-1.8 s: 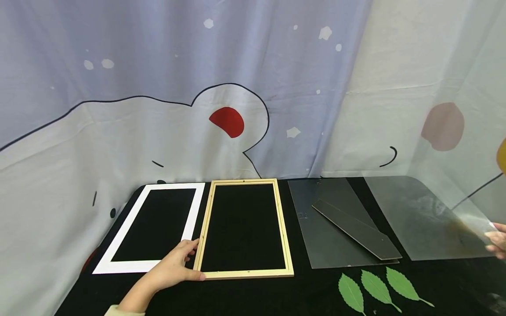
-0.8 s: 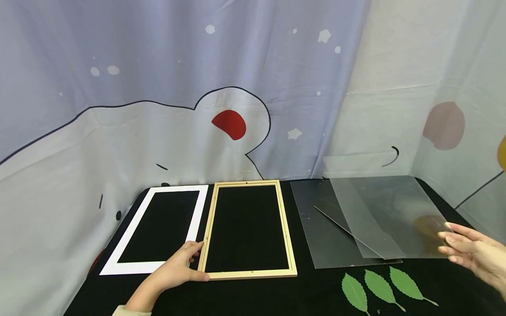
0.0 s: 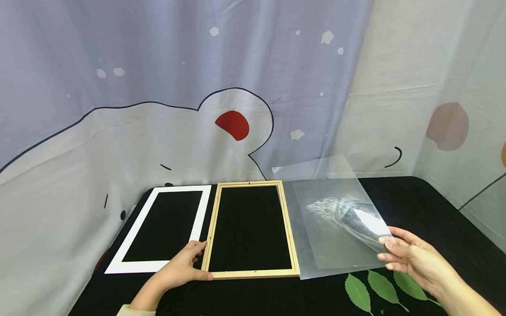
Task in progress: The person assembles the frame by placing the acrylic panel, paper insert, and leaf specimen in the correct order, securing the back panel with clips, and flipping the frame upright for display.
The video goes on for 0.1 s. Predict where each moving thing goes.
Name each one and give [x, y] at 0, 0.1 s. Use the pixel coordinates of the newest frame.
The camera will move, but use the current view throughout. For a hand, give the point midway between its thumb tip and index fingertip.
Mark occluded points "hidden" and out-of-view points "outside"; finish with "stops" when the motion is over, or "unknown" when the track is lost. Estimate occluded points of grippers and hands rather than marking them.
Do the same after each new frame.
right hand: [379, 234] [368, 234]

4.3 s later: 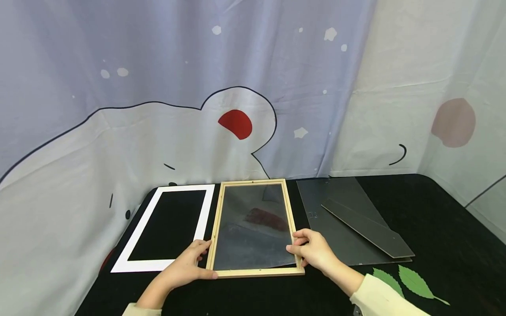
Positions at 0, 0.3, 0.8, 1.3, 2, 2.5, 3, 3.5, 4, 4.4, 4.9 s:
left hand: [215, 255] [215, 254] [215, 255] [215, 255] [214, 255] [214, 254] [214, 254] [214, 255] [214, 254] [212, 251] [185, 220]

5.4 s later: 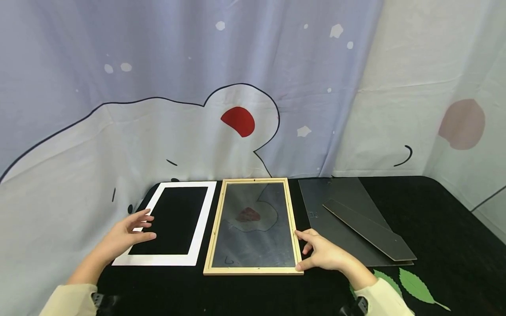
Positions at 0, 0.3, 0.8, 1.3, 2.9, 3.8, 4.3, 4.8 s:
white paper mat insert: [170, 220] [170, 220] [170, 220] [170, 220] hidden [168, 212] [165, 209] [183, 199]
left hand: [153, 220] [139, 230] [129, 239] [130, 244] unknown

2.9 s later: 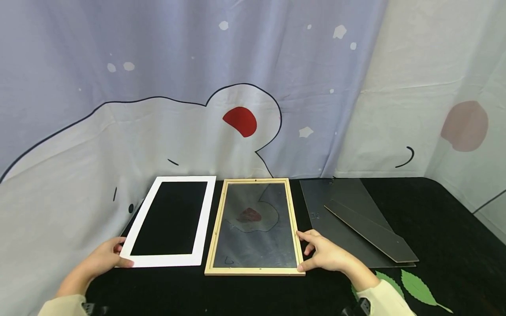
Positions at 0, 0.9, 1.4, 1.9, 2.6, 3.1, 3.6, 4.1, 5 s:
white paper mat insert: hidden [169, 212] [166, 208] [184, 199] [221, 206] [233, 213] [239, 216] [240, 219] [249, 220]

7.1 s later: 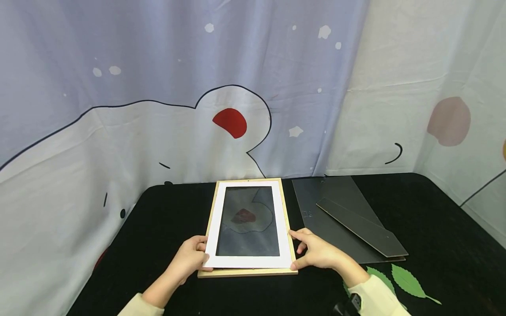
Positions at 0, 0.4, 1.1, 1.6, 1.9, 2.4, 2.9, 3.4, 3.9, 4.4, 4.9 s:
right hand: [287, 246] [287, 246] [287, 246] [287, 246] [287, 246] [287, 246] [287, 246] [300, 243] [339, 261] [364, 294] [367, 308]

